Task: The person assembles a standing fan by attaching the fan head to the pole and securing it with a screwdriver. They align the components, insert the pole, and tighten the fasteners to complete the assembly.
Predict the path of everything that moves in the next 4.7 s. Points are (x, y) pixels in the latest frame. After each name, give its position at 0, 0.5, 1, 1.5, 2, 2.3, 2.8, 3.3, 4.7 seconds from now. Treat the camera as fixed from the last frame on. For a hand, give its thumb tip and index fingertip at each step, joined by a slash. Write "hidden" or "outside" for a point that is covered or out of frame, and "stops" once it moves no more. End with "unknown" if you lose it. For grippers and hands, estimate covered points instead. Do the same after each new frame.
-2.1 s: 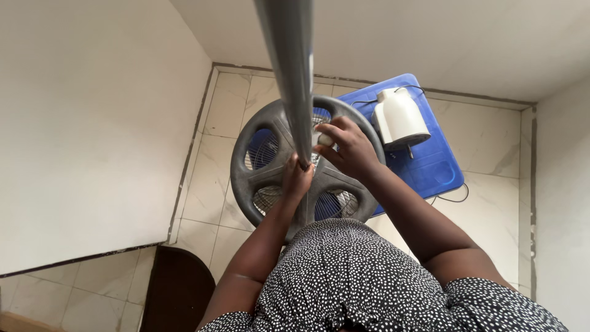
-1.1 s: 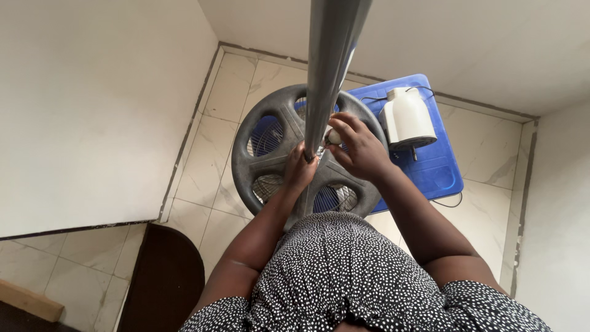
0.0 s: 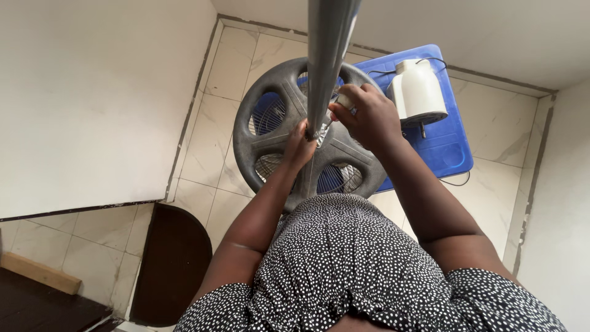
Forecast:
screwdriver with red and white handle: (336, 112) (336, 114) (332, 123) (332, 121) (334, 117) (342, 114) (336, 117) (329, 120) (413, 126)
left hand: (316, 135)/(309, 119) (316, 139)/(309, 120) (317, 139)/(310, 121) (314, 139)/(305, 123) (316, 140)/(307, 124) (315, 140)/(305, 122) (317, 140)/(307, 123) (317, 138)/(307, 121) (318, 144)/(331, 114)
right hand: (333, 110)/(344, 94) (340, 118)/(337, 83) (330, 130)/(329, 105) (329, 127)/(326, 101) (327, 115)/(337, 95) (338, 106)/(359, 95) (336, 123)/(335, 102) (328, 129)/(330, 106) (472, 130)/(459, 128)

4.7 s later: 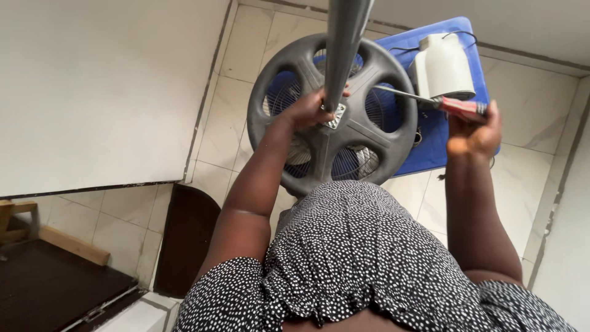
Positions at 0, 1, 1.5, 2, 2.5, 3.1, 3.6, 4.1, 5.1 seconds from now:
grey fan stand with round base and pole: (331, 113) (334, 107) (327, 82) (326, 81) (332, 93) (329, 94) (332, 100) (329, 102) (323, 101)
screwdriver with red and white handle: (435, 101) (423, 116) (411, 110) (416, 90) (427, 61) (419, 99) (420, 85) (418, 89) (436, 133)
left hand: (333, 120)/(347, 87) (331, 111)/(340, 97) (336, 83)/(339, 67) (338, 68)/(327, 62) (349, 83)/(334, 70) (346, 83)/(326, 67) (352, 94)/(334, 75) (347, 98)/(330, 87) (333, 100)/(319, 91)
right hand: (501, 104)/(486, 102) (399, 152)/(406, 142) (390, 144)/(400, 138) (393, 121)/(406, 114) (410, 97)/(421, 90) (396, 131)/(408, 126) (406, 117)/(415, 111) (402, 119)/(413, 115) (430, 155)/(438, 154)

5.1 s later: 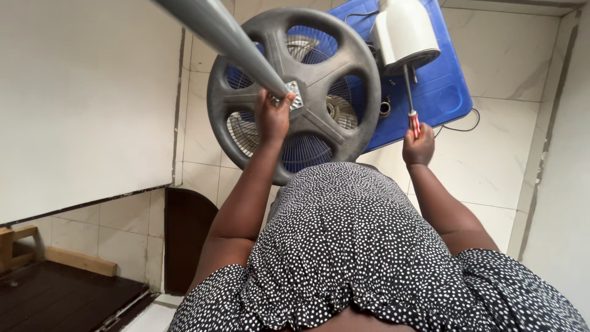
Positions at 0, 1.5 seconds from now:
grey fan stand with round base and pole: (289, 95) (302, 114)
left hand: (295, 94)/(279, 87) (399, 141)/(409, 107)
right hand: (409, 129)/(417, 128) (414, 119)/(420, 107)

